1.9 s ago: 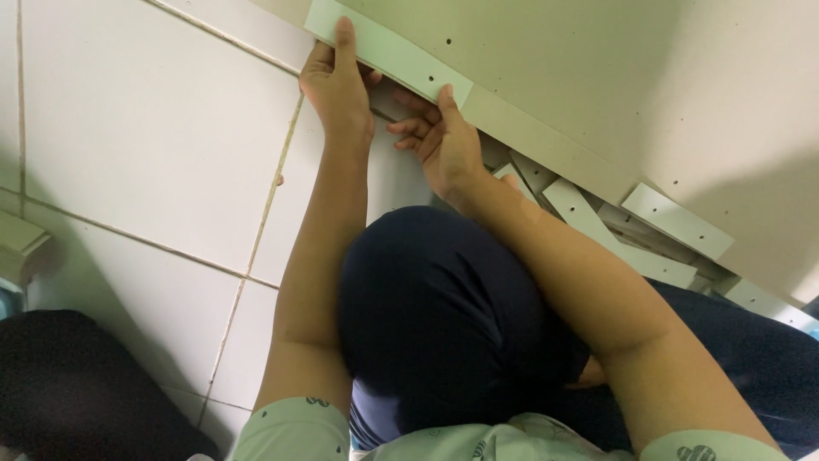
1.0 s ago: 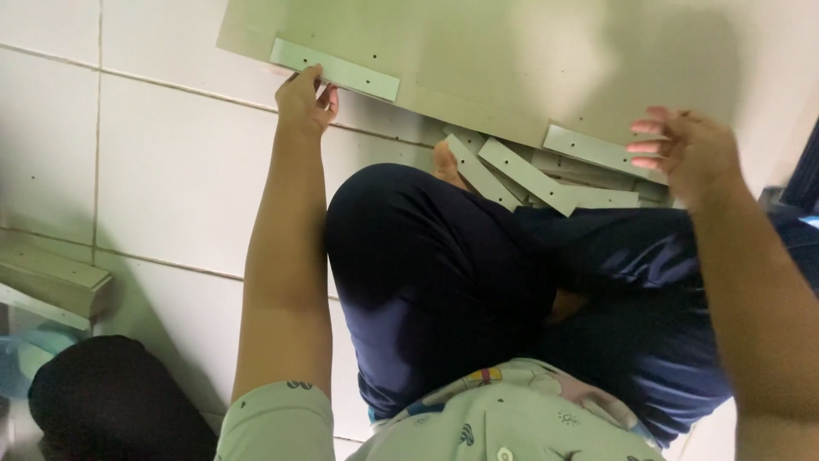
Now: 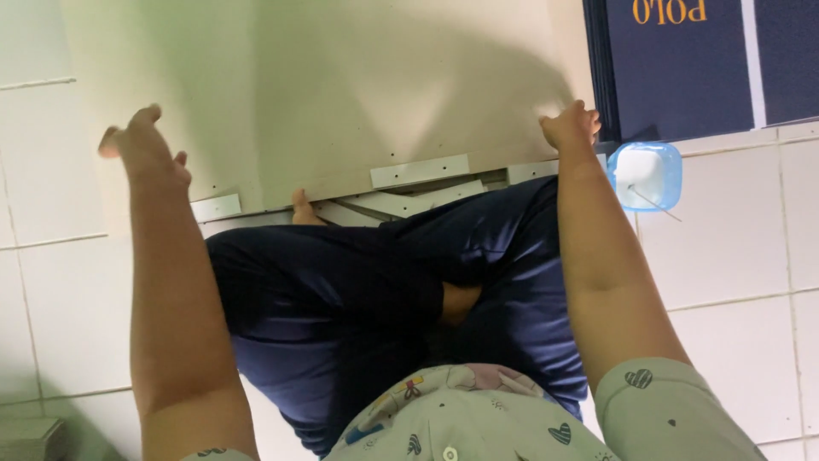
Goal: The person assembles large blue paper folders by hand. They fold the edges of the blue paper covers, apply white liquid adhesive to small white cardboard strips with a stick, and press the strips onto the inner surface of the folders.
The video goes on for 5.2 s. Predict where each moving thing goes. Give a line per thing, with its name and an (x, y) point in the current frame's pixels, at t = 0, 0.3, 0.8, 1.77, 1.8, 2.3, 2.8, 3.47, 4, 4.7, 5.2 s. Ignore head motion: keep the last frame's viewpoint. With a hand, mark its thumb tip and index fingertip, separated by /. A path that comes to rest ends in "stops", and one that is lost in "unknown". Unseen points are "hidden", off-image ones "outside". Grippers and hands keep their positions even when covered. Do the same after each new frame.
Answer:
blue POLO paper folder sheet with beige inside: (326, 83) (314, 86) (319, 76) (283, 84) (284, 84) (281, 84) (288, 74) (299, 78) (259, 73) (318, 83) (324, 82)
left hand: (164, 121)/(122, 145) (378, 140)/(359, 120) (392, 157)/(373, 117) (401, 140)/(397, 145) (401, 140)/(397, 146) (395, 138)/(391, 141) (454, 149)/(423, 97) (405, 145)/(411, 128) (366, 96)/(360, 90) (330, 109)/(316, 122) (315, 113)/(313, 148)
right hand: (542, 120)/(578, 107) (527, 121)/(575, 103) (555, 104)/(565, 93) (427, 125)/(430, 95) (427, 125)/(429, 96) (442, 109)/(445, 78) (445, 104)/(452, 101) (461, 89)/(467, 59) (404, 76)/(397, 52) (342, 119)/(356, 113) (366, 127)/(367, 139)

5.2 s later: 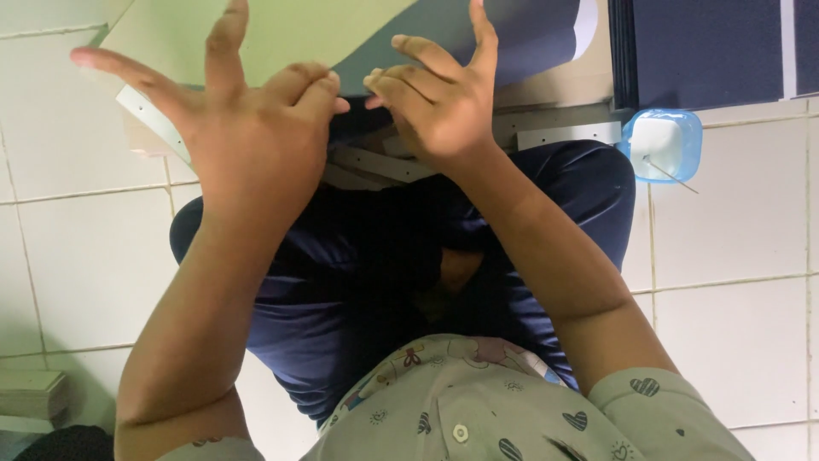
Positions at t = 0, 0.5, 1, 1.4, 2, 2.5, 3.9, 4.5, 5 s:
blue POLO paper folder sheet with beige inside: (333, 38) (350, 63) (343, 66) (331, 30) (282, 22) (253, 21) (253, 12) (256, 3) (277, 14)
left hand: (322, 53)/(319, 93) (181, 106)/(237, 120) (172, 130)/(232, 137) (187, 129)/(237, 129) (294, 124)/(285, 173) (86, 157)/(153, 168) (260, 164)/(286, 171) (316, 125)/(325, 124) (344, 123)/(352, 111)
right hand: (377, 72)/(378, 88) (506, 61)/(501, 76) (592, 33)/(569, 42) outside (313, 128)/(340, 134) (467, 36)/(455, 53) (357, 115)/(353, 130) (319, 152)/(331, 132) (397, 106)/(394, 105)

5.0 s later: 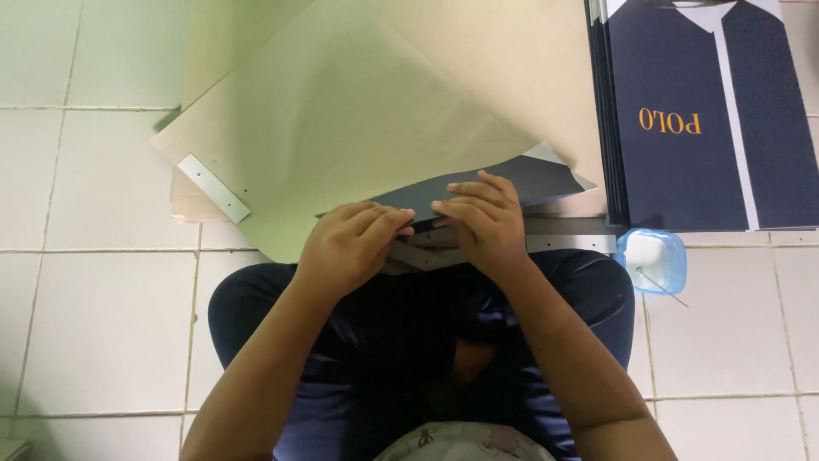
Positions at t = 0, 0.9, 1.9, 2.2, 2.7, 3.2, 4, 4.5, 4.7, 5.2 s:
blue POLO paper folder sheet with beige inside: (358, 134) (352, 135) (391, 142) (389, 117) (370, 108) (374, 108) (420, 121) (465, 134) (468, 123) (473, 119)
left hand: (400, 222)/(409, 213) (370, 221)/(371, 215) (389, 187)/(394, 180) (236, 157)/(223, 156) (214, 196)/(189, 219) (207, 208)/(189, 214) (372, 130)/(371, 133) (504, 240)/(498, 215) (449, 204)/(439, 180) (418, 177)/(386, 183)
right hand: (440, 210)/(438, 209) (569, 177)/(575, 173) (539, 189)/(554, 141) (568, 151)/(591, 117) (518, 159)/(534, 139) (517, 163)/(534, 144) (511, 157)/(517, 150) (489, 182)/(495, 167) (511, 182)/(525, 164) (519, 194)/(536, 173)

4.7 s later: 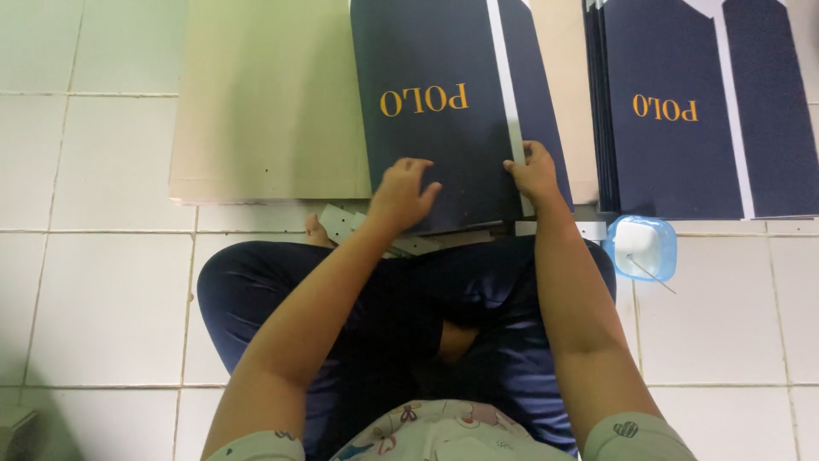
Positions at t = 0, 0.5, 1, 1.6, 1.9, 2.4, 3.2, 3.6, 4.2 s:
blue POLO paper folder sheet with beige inside: (461, 109) (466, 105) (460, 107) (410, 93) (396, 99) (409, 96) (408, 108) (399, 133) (410, 135)
left hand: (437, 187)/(428, 164) (410, 162)/(380, 169) (407, 149)/(379, 158) (382, 146)/(375, 164) (399, 158)/(354, 145) (473, 159)/(465, 126) (472, 158)/(470, 141) (500, 169)/(500, 165) (471, 164)/(473, 145)
right hand: (503, 167)/(518, 150) (513, 180)/(530, 159) (505, 168)/(525, 147) (411, 218)/(393, 180) (463, 172)/(467, 143) (492, 166)/(521, 115) (511, 162)/(518, 161) (500, 165)/(509, 166) (546, 139)/(534, 162)

